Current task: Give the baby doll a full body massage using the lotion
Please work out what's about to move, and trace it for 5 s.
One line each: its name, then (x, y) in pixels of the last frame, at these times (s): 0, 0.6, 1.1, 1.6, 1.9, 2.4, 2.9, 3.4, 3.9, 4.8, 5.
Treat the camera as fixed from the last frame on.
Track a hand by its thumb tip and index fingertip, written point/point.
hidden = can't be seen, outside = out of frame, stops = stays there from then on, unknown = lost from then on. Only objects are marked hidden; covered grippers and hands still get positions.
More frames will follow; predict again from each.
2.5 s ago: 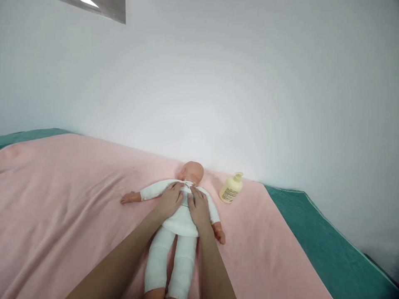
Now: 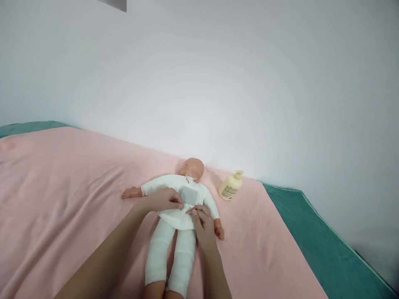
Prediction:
left hand: (184, 205)/(181, 208) (190, 198)/(180, 205) (189, 188)/(190, 190) (187, 188)/(190, 189) (188, 192)/(191, 188) (187, 190)/(190, 186) (187, 191)/(190, 184) (188, 189)/(189, 183) (183, 203)/(183, 209) (180, 216)/(181, 212) (179, 219)/(181, 216)
right hand: (193, 210)/(186, 211) (196, 199)/(191, 204) (196, 189)/(191, 194) (195, 191)/(191, 190) (194, 190)/(189, 189) (193, 190)/(190, 185) (192, 191)/(189, 185) (193, 190)/(191, 183) (196, 206)/(191, 215) (191, 208)/(184, 214) (189, 208)/(183, 214)

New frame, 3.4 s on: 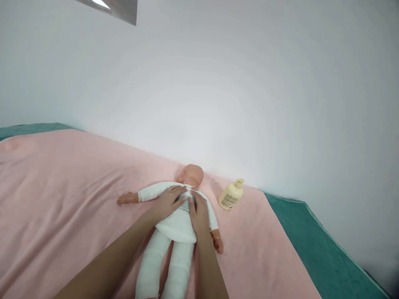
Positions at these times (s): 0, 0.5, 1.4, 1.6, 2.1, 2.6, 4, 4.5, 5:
left hand: (187, 197)/(189, 190) (181, 212)/(180, 218) (177, 225)/(178, 221) (176, 229)/(179, 225) (179, 221)/(179, 219) (185, 212)/(182, 214) (188, 200)/(188, 194) (187, 199)/(188, 190) (185, 204)/(187, 193)
right hand: (192, 198)/(190, 190) (194, 216)/(189, 225) (188, 217)/(182, 223) (187, 217)/(180, 223) (190, 214)/(183, 218) (191, 212)/(186, 217) (190, 197)/(187, 195) (189, 197)/(187, 191) (200, 200)/(192, 201)

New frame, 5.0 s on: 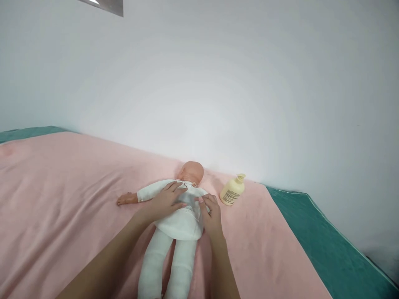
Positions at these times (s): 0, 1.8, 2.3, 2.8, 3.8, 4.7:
left hand: (185, 202)/(188, 191) (180, 214)/(183, 216) (183, 205)/(182, 211) (185, 196)/(188, 191) stops
right hand: (200, 198)/(193, 199) (189, 208)/(185, 217) (190, 205)/(188, 214) (194, 200)/(192, 195) (194, 193)/(188, 195) (192, 193)/(186, 191)

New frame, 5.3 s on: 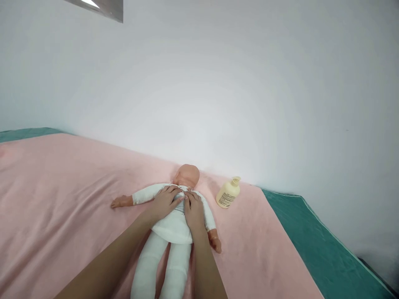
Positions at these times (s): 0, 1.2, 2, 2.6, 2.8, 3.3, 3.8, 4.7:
left hand: (182, 197)/(184, 191) (160, 248)/(171, 234) (167, 226)/(173, 224) (172, 217)/(176, 215) (173, 214)/(177, 213) (179, 194)/(181, 196) (185, 202)/(183, 196) (184, 202)/(185, 193)
right hand: (187, 196)/(182, 191) (177, 234)/(176, 240) (180, 222)/(177, 225) (184, 212)/(180, 214) (185, 211)/(180, 212) (189, 201)/(185, 199) (187, 202)/(183, 196) (188, 201)/(183, 193)

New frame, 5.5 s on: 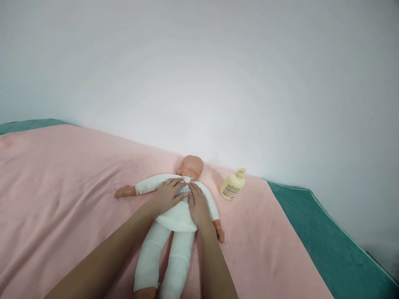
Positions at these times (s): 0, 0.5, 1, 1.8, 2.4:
left hand: (186, 193)/(188, 184) (178, 197)/(180, 196) (172, 226)/(176, 224) (176, 215)/(179, 214) (180, 203)/(182, 207)
right hand: (190, 192)/(187, 183) (193, 203)/(187, 204) (183, 222)/(178, 228) (185, 211)/(179, 215) (189, 203)/(183, 206)

